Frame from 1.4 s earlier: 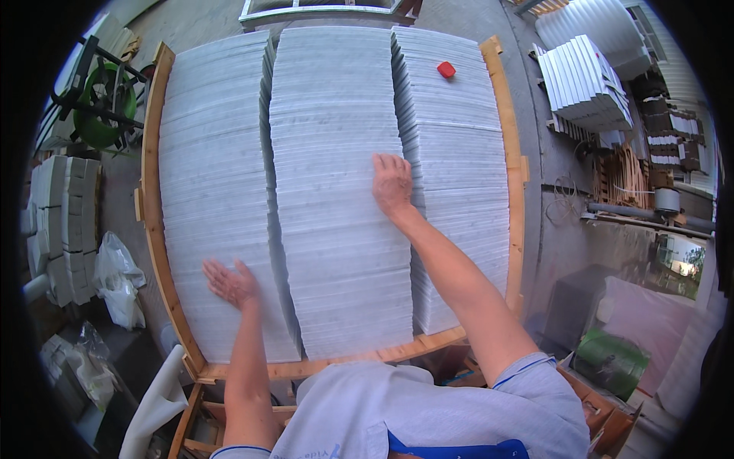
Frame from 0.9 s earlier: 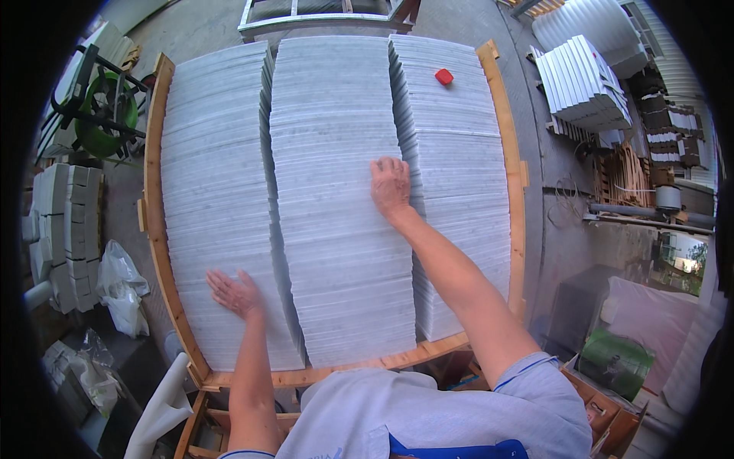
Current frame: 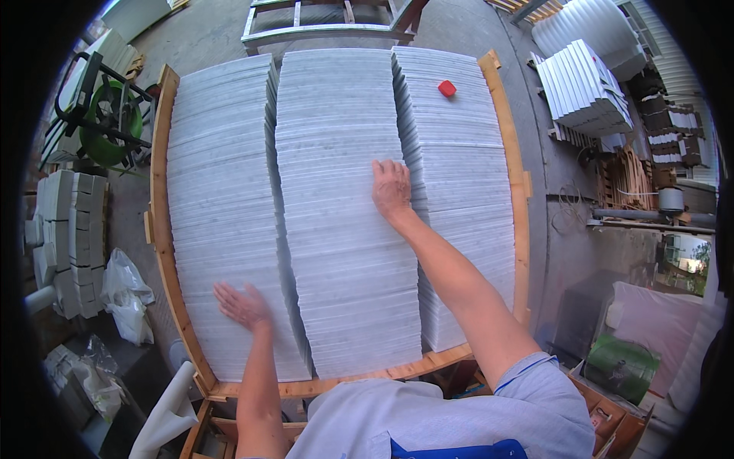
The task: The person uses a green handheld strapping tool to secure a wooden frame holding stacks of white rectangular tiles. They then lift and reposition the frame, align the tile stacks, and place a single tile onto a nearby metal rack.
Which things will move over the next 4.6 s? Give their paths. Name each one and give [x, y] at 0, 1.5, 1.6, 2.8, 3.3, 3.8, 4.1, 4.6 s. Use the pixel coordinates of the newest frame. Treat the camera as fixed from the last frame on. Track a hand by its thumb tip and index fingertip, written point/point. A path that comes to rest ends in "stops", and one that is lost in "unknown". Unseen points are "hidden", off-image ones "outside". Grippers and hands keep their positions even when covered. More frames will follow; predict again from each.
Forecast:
right hand: [380, 176]/[376, 162] [377, 168]/[374, 159] [378, 168]/[374, 158] [376, 156]/[372, 144] [375, 146]/[370, 133] [372, 140]/[370, 136] [373, 137]/[370, 131] [373, 132]/[368, 120]

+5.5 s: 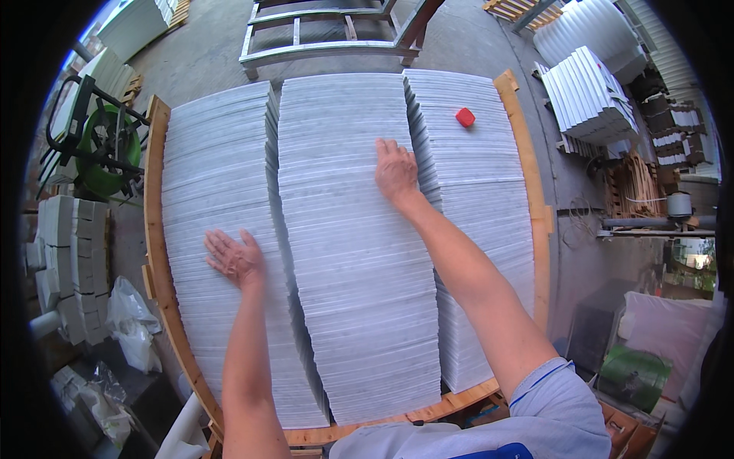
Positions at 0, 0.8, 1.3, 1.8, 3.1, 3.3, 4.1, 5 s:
right hand: [385, 157]/[381, 142] [383, 152]/[379, 142] [383, 147]/[378, 136] [380, 139]/[376, 127] [373, 125]/[371, 117] [373, 124]/[371, 118] [373, 116]/[370, 104] [371, 107]/[370, 99]

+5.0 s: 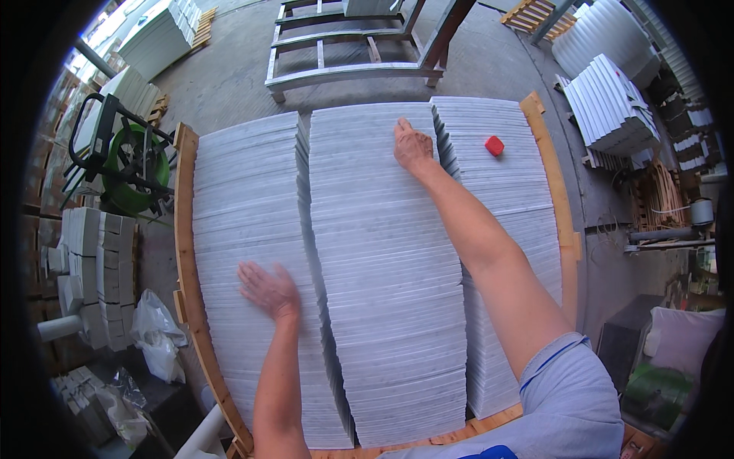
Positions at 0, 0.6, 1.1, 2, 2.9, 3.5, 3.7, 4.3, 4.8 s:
right hand: [401, 137]/[399, 128] [401, 128]/[396, 118] [400, 126]/[397, 120] [415, 305]/[413, 284] [404, 352]/[415, 331] [400, 344]/[411, 324] [401, 347]/[410, 330] [408, 417]/[414, 403] [403, 411]/[410, 395]

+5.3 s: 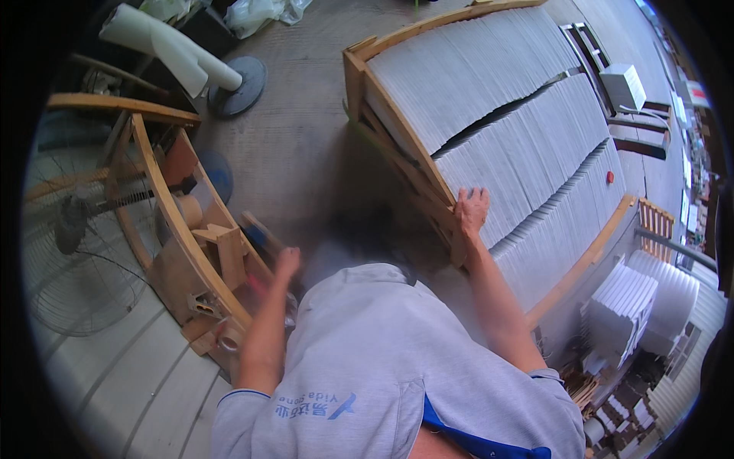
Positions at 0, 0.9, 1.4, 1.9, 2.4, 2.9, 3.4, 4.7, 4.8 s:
left hand: [296, 247]/[296, 252] [286, 269]/[289, 275] [288, 233]/[291, 239] [274, 187]/[277, 192] [238, 153]/[239, 163] [237, 94]/[235, 102] [255, 59]/[251, 64] outside/[280, 1] outside/[286, 0]
right hand: [462, 190]/[474, 190] [468, 189]/[472, 190] [463, 195]/[473, 195] [449, 160]/[463, 154] [397, 92]/[411, 93] [400, 97]/[406, 99] [394, 98]/[399, 100] [402, 66]/[406, 84] [401, 67]/[405, 84]

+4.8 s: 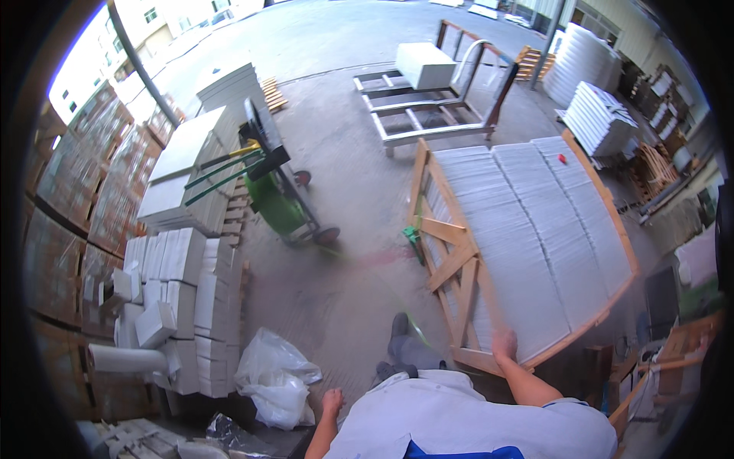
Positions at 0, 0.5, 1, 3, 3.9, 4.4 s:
left hand: [340, 390]/[341, 395] [326, 349]/[330, 355] [325, 309]/[326, 317] [312, 162]/[309, 170] [303, 106]/[303, 112] [302, 101]/[301, 107]
right hand: [495, 331]/[507, 331] [497, 341]/[507, 343] [495, 348]/[505, 347] [405, 190]/[402, 197] [376, 126]/[376, 132] [376, 103]/[377, 108]

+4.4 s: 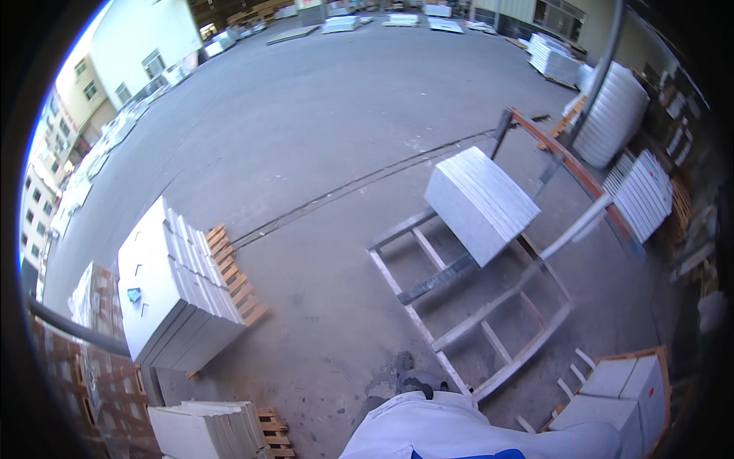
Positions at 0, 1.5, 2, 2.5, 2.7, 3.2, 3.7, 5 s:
left hand: [347, 429]/[350, 435] [261, 253]/[263, 259] [251, 184]/[251, 189] [266, 138]/[267, 142] [267, 136]/[268, 139] [269, 108]/[270, 112] [281, 92]/[281, 95] [296, 64]/[296, 66]
right hand: [483, 420]/[483, 423] [355, 212]/[357, 214] [325, 169]/[324, 173] [333, 158]/[336, 159] [334, 123]/[334, 126] [323, 99]/[323, 102] [327, 95]/[330, 96] [334, 63]/[334, 64]

